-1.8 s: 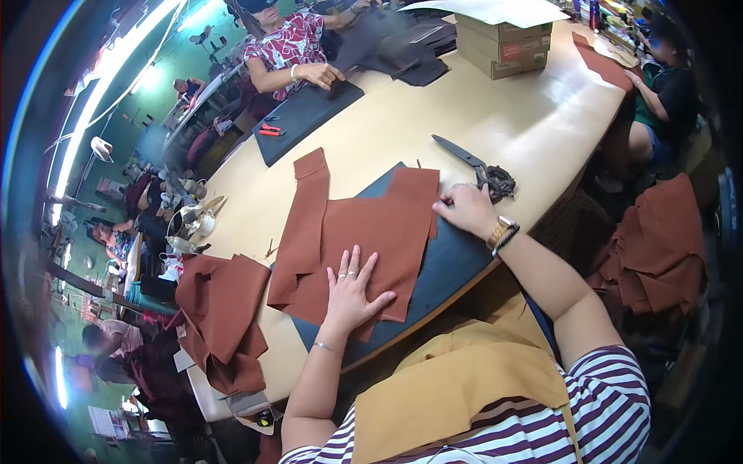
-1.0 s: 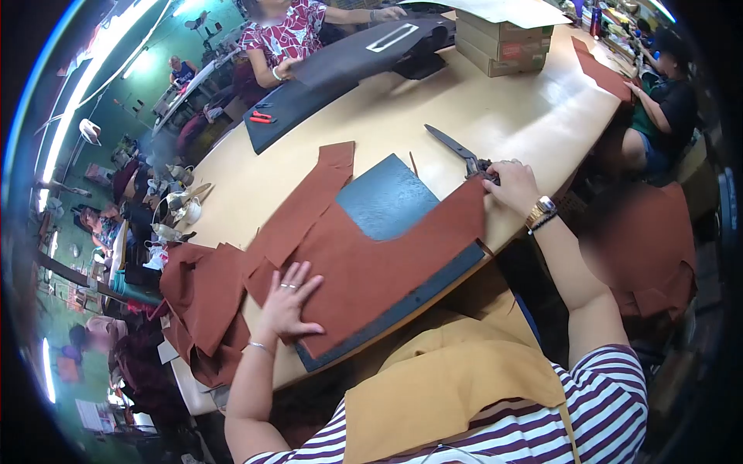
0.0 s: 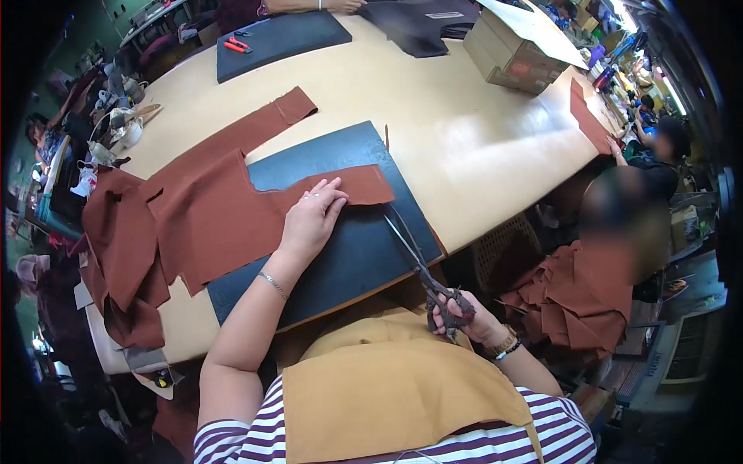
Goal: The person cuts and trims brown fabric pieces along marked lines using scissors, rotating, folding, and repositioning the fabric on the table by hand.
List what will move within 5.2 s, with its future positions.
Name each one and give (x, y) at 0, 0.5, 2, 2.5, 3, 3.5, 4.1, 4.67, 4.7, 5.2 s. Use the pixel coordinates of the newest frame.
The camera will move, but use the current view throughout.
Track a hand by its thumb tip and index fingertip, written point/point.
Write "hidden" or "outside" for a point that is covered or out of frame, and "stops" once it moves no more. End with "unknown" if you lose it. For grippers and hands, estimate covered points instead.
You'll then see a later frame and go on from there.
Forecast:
large scissors with cloth-wrapped handles: (425, 274) (419, 259) (424, 261) (425, 261) (426, 259) (426, 258) (453, 230) (416, 267) (414, 267) (402, 281)
brown U-shaped fabric piece: (221, 215) (218, 220) hidden (219, 224) (221, 225) (222, 226) (280, 191) (258, 150) (258, 153) (262, 183)
left hand: (344, 204)/(344, 196) (361, 249)/(357, 209) unknown
right hand: (450, 297)/(438, 309) (429, 279)/(424, 288) (429, 283)/(427, 288) (429, 285)/(428, 287) (428, 278)/(427, 282) (430, 276)/(428, 280) (474, 251)/(452, 263) (440, 286)/(433, 293) (437, 290)/(432, 296) (427, 296)/(424, 303)

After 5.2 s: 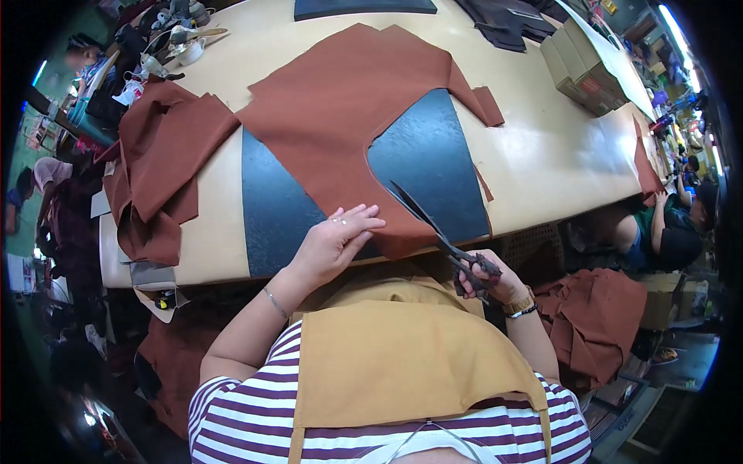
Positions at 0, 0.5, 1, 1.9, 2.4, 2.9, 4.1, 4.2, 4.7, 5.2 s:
large scissors with cloth-wrapped handles: (450, 248) (440, 248) (437, 245) (438, 248) (436, 250) (427, 244) (435, 249) (434, 246) stops
brown U-shaped fabric piece: (337, 116) (341, 117) (341, 113) (336, 118) (338, 124) (347, 117) (347, 131) (347, 129) (338, 138) (333, 146)
left hand: (368, 236)/(379, 222) (375, 249)/(382, 232) (364, 223)/(349, 158) (368, 231)/(349, 166) (377, 232)/(351, 172) (361, 209)/(352, 148) (361, 194)/(360, 137) (362, 199)/(363, 140) (377, 205)/(362, 147) (391, 217)/(366, 159)
right hand: (472, 268)/(464, 276) (454, 270)/(456, 276) (452, 265)/(453, 274) (448, 269)/(454, 275) (444, 272)/(449, 277) (437, 266)/(441, 273) (441, 267)/(442, 276) (439, 264)/(440, 274) stops

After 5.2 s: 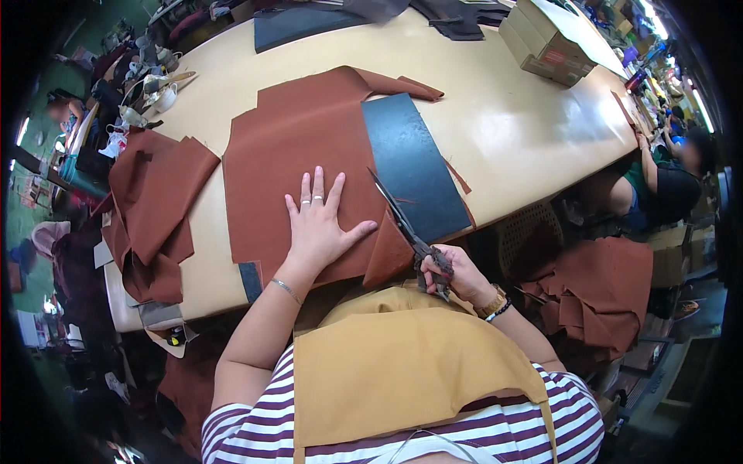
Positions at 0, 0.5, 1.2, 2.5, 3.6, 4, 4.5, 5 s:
brown U-shaped fabric piece: (304, 168) (314, 177) hidden hidden hidden (321, 202) (342, 196) (338, 201)
left hand: (370, 226)/(338, 175) (351, 204)/(333, 149) unknown

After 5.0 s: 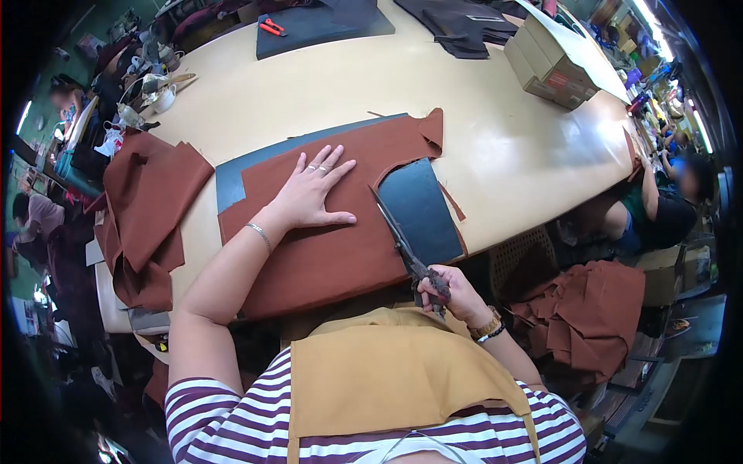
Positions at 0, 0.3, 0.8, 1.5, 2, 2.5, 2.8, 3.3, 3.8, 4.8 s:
brown U-shaped fabric piece: (331, 221) (327, 225) (335, 235) (335, 237) (343, 244) (344, 247) (347, 249) (351, 251) stops
right hand: (421, 282)/(420, 288) (422, 285)/(422, 290) (424, 282)/(423, 288) (426, 278)/(424, 285) (423, 279)/(422, 285) (423, 281)/(421, 285) (422, 277)/(417, 282) (422, 275)/(420, 282) (419, 276)/(416, 281) (434, 265)/(421, 277)

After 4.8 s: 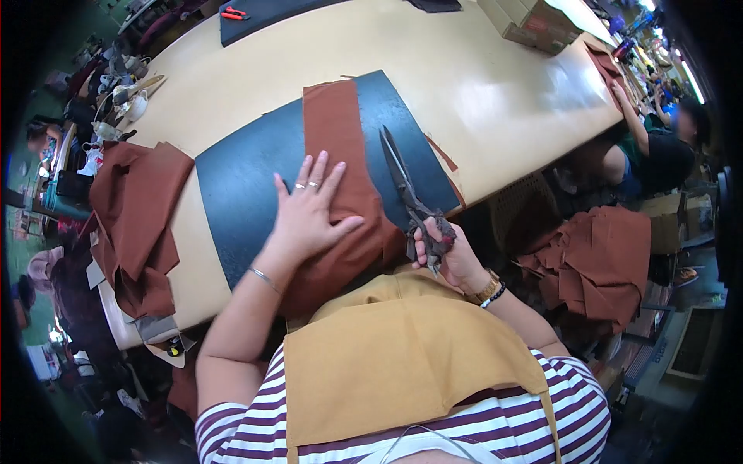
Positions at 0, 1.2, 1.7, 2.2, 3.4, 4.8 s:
large scissors with cloth-wrapped handles: (414, 206) (423, 218) (430, 225) (439, 231) (436, 223) (427, 129)
brown U-shaped fabric piece: (345, 220) (254, 228) (258, 223) (264, 217) (274, 222) (201, 212)
left hand: (355, 219)/(337, 163) (325, 200)/(336, 178) unknown
right hand: (429, 220)/(417, 235) (450, 232)/(434, 256) (440, 244)/(438, 259) (445, 253)/(446, 262) (441, 245)/(442, 256) (428, 150)/(420, 155)

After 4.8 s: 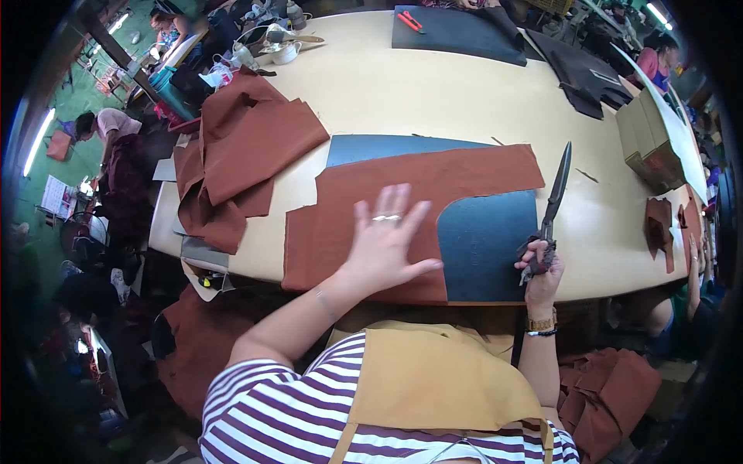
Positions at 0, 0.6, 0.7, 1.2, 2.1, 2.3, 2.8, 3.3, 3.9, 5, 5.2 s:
large scissors with cloth-wrapped handles: (546, 226) (548, 225) (546, 227) (594, 226) stops
brown U-shaped fabric piece: (383, 215) (272, 166) (238, 142) (269, 157) stops
brown U-shaped fabric piece: hidden hidden hidden (625, 398) (625, 398) (625, 398) (644, 392) (538, 178) (420, 165) (404, 174) (404, 174)
thin brown fabric scrap: (420, 136) (420, 136) (420, 136) (420, 136) (493, 138) (541, 183) (580, 191) hidden hidden hidden hidden
left hand: (437, 256)/(426, 207) (186, 143)/(190, 124) (164, 147)/(161, 136) (390, 193)/(379, 161) (494, 132)/(490, 129) (536, 171)/(539, 159) (475, 232)/(485, 219) (508, 330)/(531, 302) (559, 448)/(587, 417) (541, 432)/(555, 426) (559, 413)/(566, 406)
right hand: (539, 245)/(531, 246) (545, 244)/(533, 246) (544, 245)/(533, 246) (594, 245)/(597, 248) (602, 385)/(616, 387) (599, 392)/(616, 396) (661, 380)/(660, 376) (462, 251)/(458, 244) (437, 198)/(443, 176) (527, 234)/(527, 221) (547, 235)/(549, 225)

